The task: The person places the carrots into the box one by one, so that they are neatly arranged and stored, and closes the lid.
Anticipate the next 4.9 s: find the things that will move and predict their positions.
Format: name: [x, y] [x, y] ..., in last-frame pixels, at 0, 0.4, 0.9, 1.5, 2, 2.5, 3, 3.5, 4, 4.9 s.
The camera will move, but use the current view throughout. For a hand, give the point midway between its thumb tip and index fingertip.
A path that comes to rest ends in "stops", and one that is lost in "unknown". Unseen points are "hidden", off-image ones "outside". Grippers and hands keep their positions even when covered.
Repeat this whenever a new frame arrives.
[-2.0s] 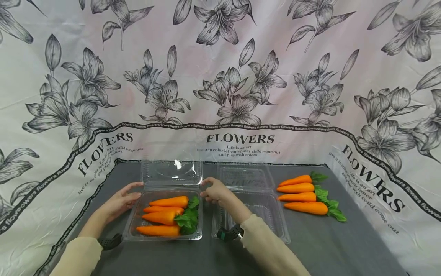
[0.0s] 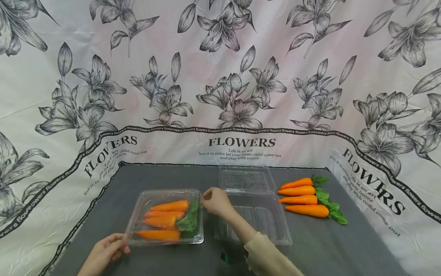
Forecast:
clear plastic clamshell box: [165, 217] [166, 216] [162, 217] [162, 217] [162, 218] [162, 216] [158, 208] [149, 193] [147, 190] [149, 188]
left hand: [135, 237] [137, 237] [131, 237] [130, 240] [130, 241] [129, 228] [138, 216] [132, 199] [128, 195] [176, 217]
right hand: [206, 200] [206, 219] [200, 225] [199, 232] [199, 232] [198, 224] [186, 216] [175, 199] [174, 198] [242, 215]

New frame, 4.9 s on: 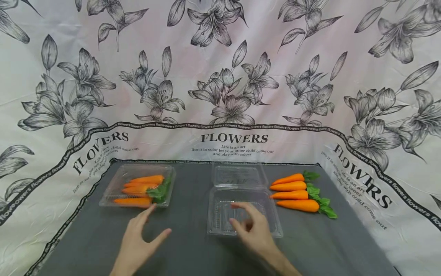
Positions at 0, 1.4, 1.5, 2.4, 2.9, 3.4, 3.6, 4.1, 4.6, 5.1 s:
orange carrot with green leaves: [302, 205] [302, 204] [302, 204] [301, 205] [302, 204] [305, 196] [299, 192] [264, 185] [240, 197] [239, 202]
left hand: [167, 214] [220, 217] stops
right hand: [233, 211] [312, 202] [314, 202] [311, 204] [311, 205] [313, 199] [307, 195] [274, 189] [252, 197] [251, 202]

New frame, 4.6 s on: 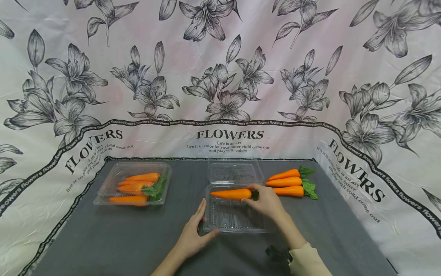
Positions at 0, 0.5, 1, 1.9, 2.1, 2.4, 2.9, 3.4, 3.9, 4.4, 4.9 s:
orange carrot with green leaves: [290, 191] [290, 191] [290, 191] [290, 191] [289, 192] [289, 192] [288, 191] [290, 188] [268, 191] [240, 202] [235, 208]
right hand: [247, 193] [246, 199] [251, 190] [297, 183] [300, 186] [300, 189] [299, 191] [301, 189] [281, 193] [254, 202] [249, 208]

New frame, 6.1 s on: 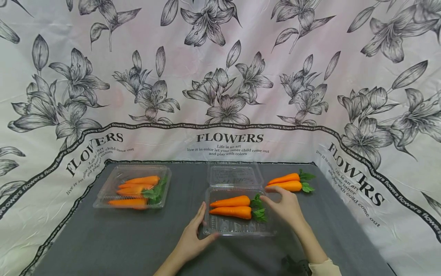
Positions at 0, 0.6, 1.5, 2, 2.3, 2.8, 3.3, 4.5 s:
orange carrot with green leaves: [289, 186] [289, 186] [287, 186] [285, 188] [286, 189] [291, 188] [287, 187] [241, 216]
right hand: [266, 193] [298, 185] [298, 185] [297, 187] [297, 187] [303, 188] [299, 189] [255, 214]

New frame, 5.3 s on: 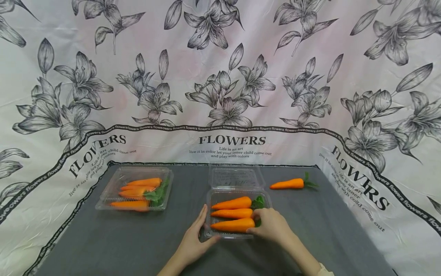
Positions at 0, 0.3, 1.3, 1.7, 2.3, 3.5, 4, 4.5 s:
orange carrot with green leaves: [290, 184] [290, 184] [290, 184] [290, 183] [289, 184] [268, 185] [239, 205] [235, 208]

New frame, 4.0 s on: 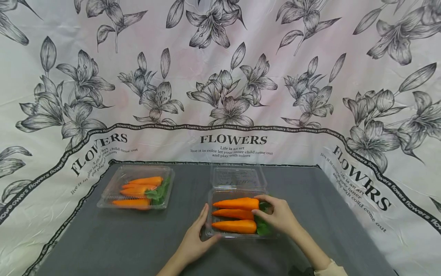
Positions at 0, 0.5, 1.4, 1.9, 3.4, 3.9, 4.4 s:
orange carrot with green leaves: [240, 204] [237, 207] [235, 217] stops
left hand: [219, 217] [218, 216] [218, 217] [218, 217] [216, 189] stops
right hand: [255, 205] [249, 209] [247, 216] [254, 208] [268, 188] stops

